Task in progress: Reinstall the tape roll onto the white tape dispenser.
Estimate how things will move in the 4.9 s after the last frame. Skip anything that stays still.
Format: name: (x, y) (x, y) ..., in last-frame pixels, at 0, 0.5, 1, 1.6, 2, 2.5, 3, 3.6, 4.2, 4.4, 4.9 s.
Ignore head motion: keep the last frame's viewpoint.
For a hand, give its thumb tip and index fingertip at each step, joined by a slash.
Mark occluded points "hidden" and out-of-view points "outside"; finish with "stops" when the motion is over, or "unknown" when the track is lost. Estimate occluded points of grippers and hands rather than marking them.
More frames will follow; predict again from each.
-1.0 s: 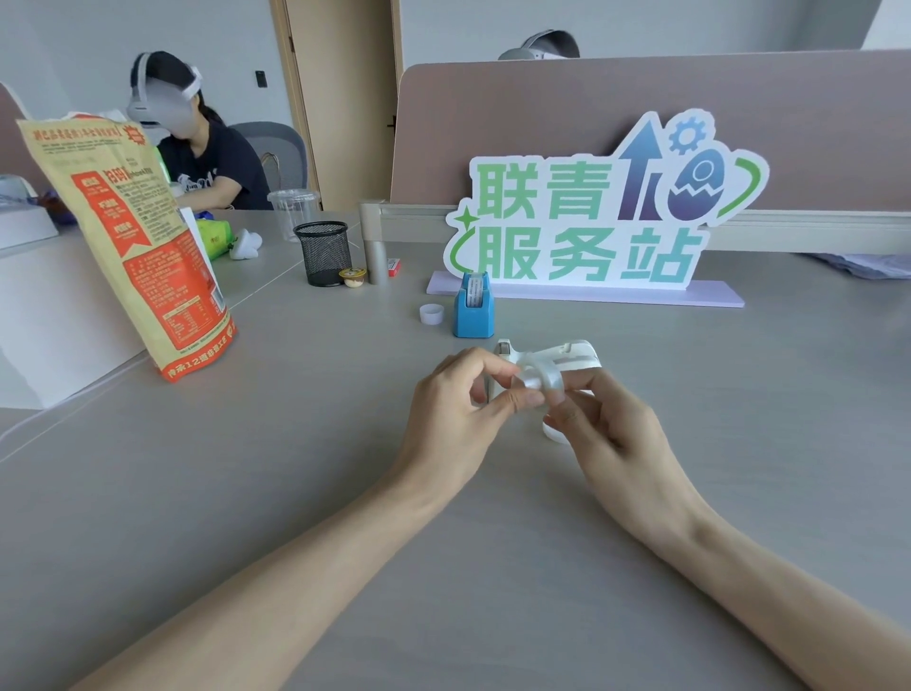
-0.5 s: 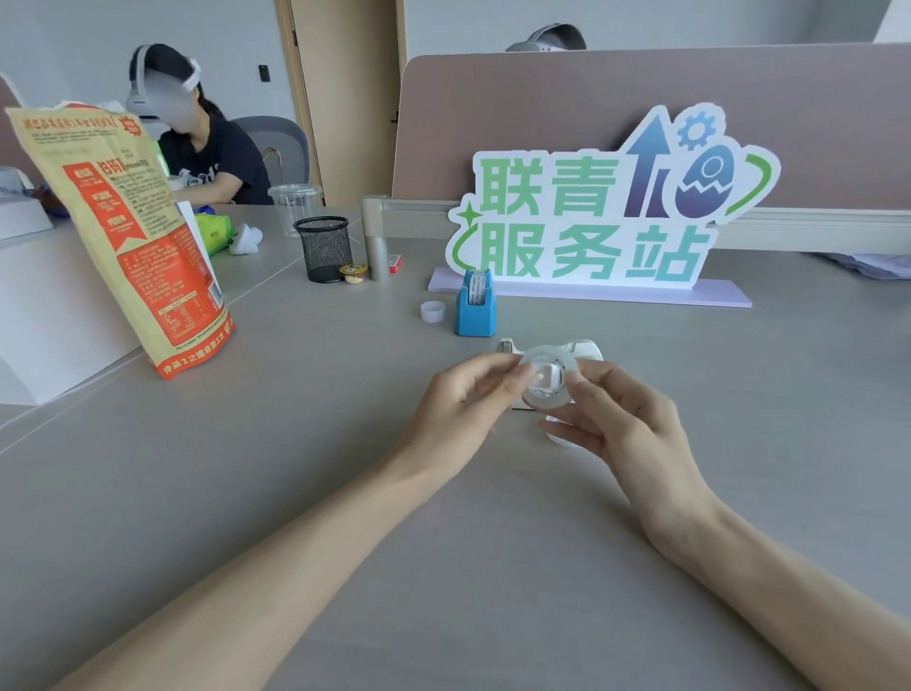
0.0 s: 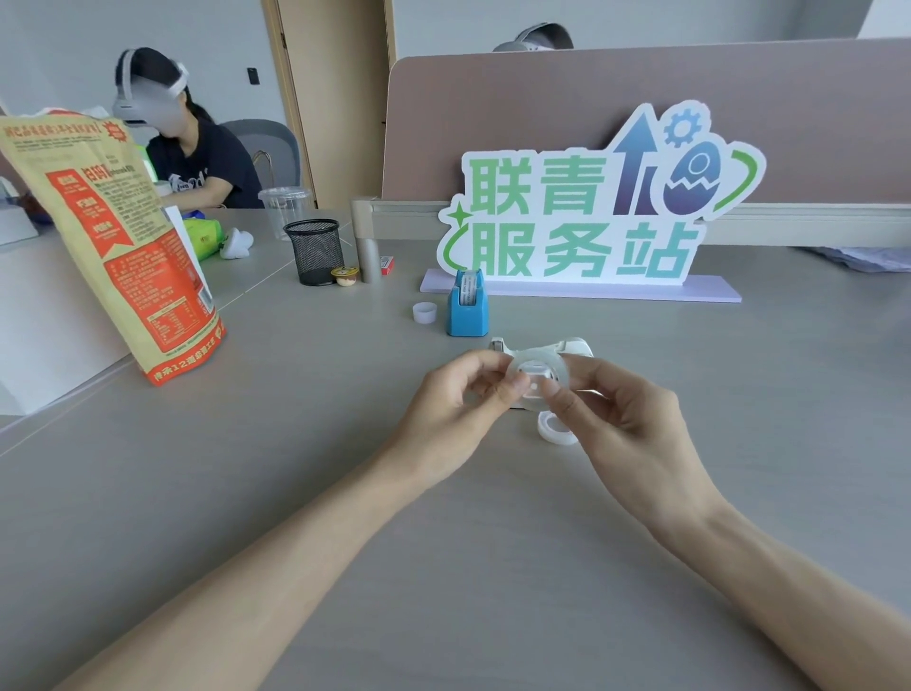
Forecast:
clear tape roll with plastic hub: (537, 379) (535, 384) (543, 373) (546, 389) (538, 386) (569, 346) (572, 338) (565, 340) (564, 351) stops
white tape dispenser: (541, 373) (541, 373) (541, 373) (541, 373) (541, 373) (541, 373) (541, 373) (541, 373) (541, 373) (541, 373) (563, 380)
left hand: (525, 375)/(533, 369) (526, 379)/(530, 380) (515, 365)/(526, 348) (509, 373)/(527, 365) (502, 358)/(508, 368) (504, 318)/(520, 333) (533, 322)/(531, 307) (537, 331)/(537, 324) (535, 335)/(535, 328) (533, 334)/(533, 327) (524, 327)/(510, 305)
right hand: (546, 381)/(530, 374) (541, 386)/(527, 382) (558, 371)/(545, 354) (563, 374)/(543, 358) (548, 379)/(548, 352) (584, 350)/(571, 317) (593, 336)/(579, 314) (574, 333)/(573, 309) (585, 343)/(566, 327) (572, 362)/(560, 340) (563, 370)/(561, 339)

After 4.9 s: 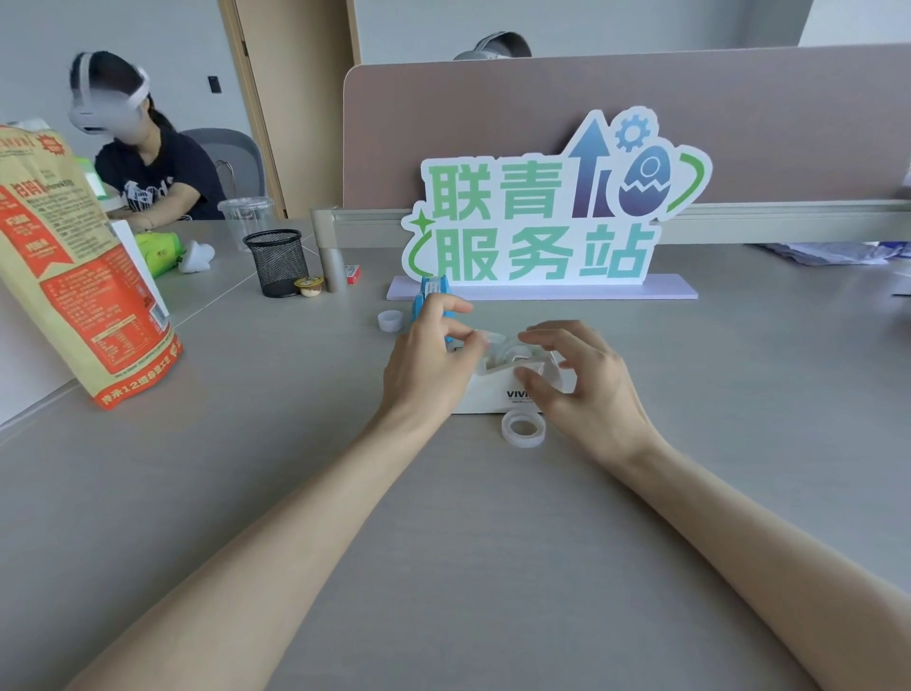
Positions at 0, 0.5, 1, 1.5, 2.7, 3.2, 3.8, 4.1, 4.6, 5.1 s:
clear tape roll with plastic hub: (525, 356) (522, 356) (519, 357) (519, 357) (522, 354) (509, 351) (504, 304) stops
white tape dispenser: (508, 386) (492, 384) (491, 384) (491, 383) (501, 383) (504, 377) (503, 325) stops
small whitish tape ring: (524, 427) (524, 427) (524, 427) (524, 427) (524, 427) (524, 427) (524, 427) (524, 427) (519, 437) (551, 363)
left hand: (485, 332)/(471, 311) (412, 333)/(396, 312) (409, 345)/(387, 318) (410, 351)/(411, 344) (463, 406)/(425, 417) (488, 403)/(489, 376) (494, 337)/(484, 339) (496, 327)/(477, 334) (465, 368)/(475, 362) (449, 379)/(462, 371)
right hand: (524, 374)/(522, 342) (521, 373)/(521, 328) (521, 374)/(520, 328) (522, 375)/(520, 330) (529, 388)/(541, 330) (523, 392)/(520, 358) (510, 335)/(521, 318) (514, 331)/(522, 316) (523, 407)/(521, 403) (538, 372)/(549, 331)

